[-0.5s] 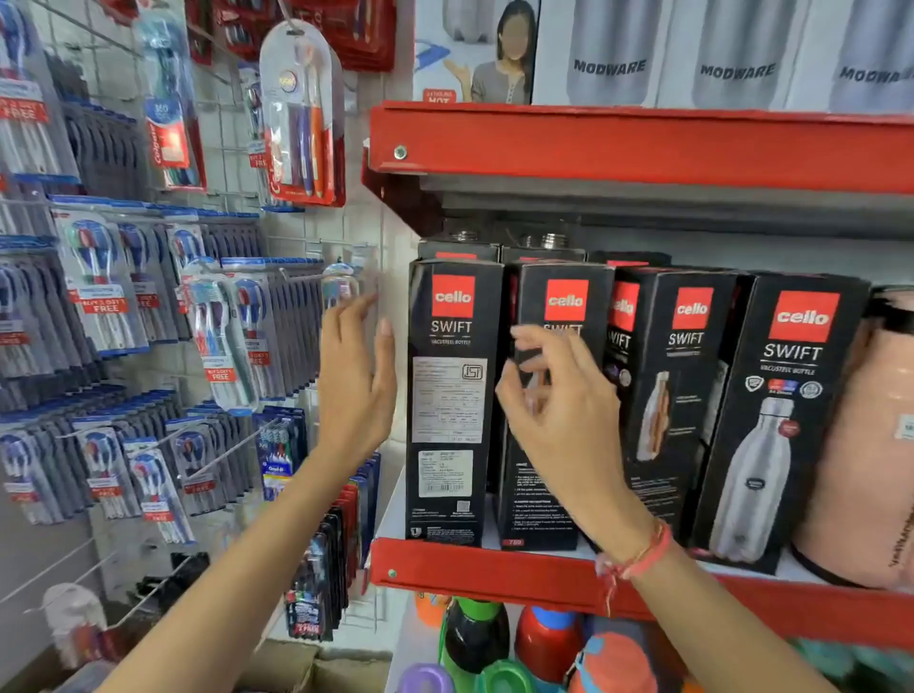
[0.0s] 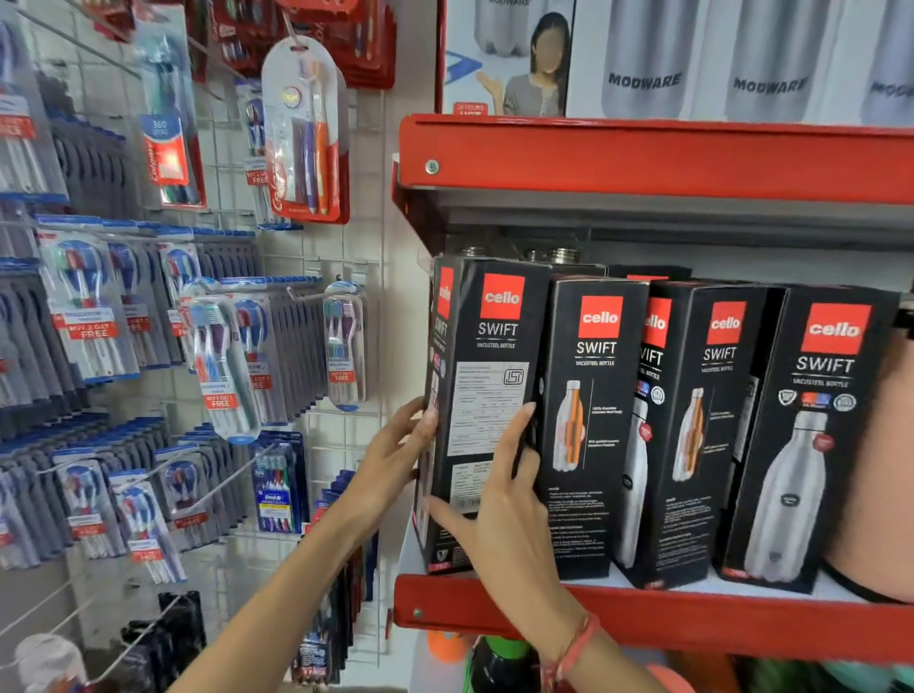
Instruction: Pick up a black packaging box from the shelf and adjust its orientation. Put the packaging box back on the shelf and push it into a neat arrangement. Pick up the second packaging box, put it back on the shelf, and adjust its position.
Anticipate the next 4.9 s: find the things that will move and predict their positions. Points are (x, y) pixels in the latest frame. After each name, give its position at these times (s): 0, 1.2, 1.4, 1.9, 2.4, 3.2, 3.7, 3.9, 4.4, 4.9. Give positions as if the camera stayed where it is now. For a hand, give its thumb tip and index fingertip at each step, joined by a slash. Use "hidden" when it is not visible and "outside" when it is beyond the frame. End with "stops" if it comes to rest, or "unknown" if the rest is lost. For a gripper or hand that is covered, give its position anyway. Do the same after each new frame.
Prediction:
black Cello Swift bottle box: (478, 414) (467, 426) stops
black Cello Swift bottle box: (586, 426) (586, 426) (582, 422) (638, 400) (611, 417) (560, 429) (573, 427) stops
black Cello Swift bottle box: (685, 433) (685, 433) (685, 433) (685, 433) (685, 433) (685, 433) (698, 423) (717, 406) (676, 423) (686, 426)
left hand: (440, 417)/(454, 402) (456, 469)/(419, 390) (465, 455)/(421, 387) (539, 436)/(505, 375) (595, 476)/(564, 385) (545, 485)/(520, 449) (634, 456)/(605, 428) (692, 466)/(631, 402) (673, 482)/(627, 406) (644, 460)/(623, 402)
right hand: (421, 491)/(532, 400) (517, 434)/(537, 380) (529, 455)/(614, 386) (576, 451)/(679, 349) (644, 455)/(690, 335) (657, 440)/(671, 375) (669, 455)/(783, 357) (731, 453)/(827, 321) (711, 448)/(738, 342) (716, 424)/(758, 342)

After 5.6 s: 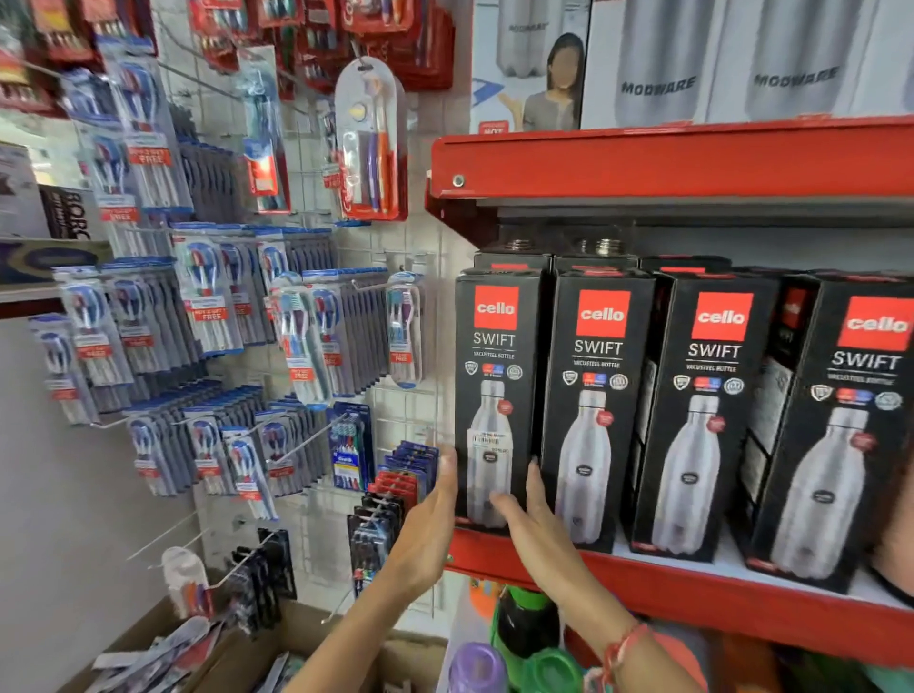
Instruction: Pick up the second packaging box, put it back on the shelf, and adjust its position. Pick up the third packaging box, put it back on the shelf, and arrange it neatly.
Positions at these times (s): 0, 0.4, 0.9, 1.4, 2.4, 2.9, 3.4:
black Cello Swift bottle box: (700, 414) (700, 414) (700, 414) (700, 414) (703, 419) (719, 426) (728, 431)
left hand: (449, 445)/(446, 432) (444, 477)/(452, 450) (557, 483)/(575, 492) (551, 475)/(570, 519) (682, 488)/(684, 499) (654, 479)/(727, 561) (753, 481)/(742, 545)
right hand: (494, 491)/(528, 453) (496, 521)/(530, 460) (609, 508)/(630, 480) (610, 523)/(618, 496) (717, 519)/(732, 495) (730, 545)/(705, 519) (787, 541)/(776, 502)

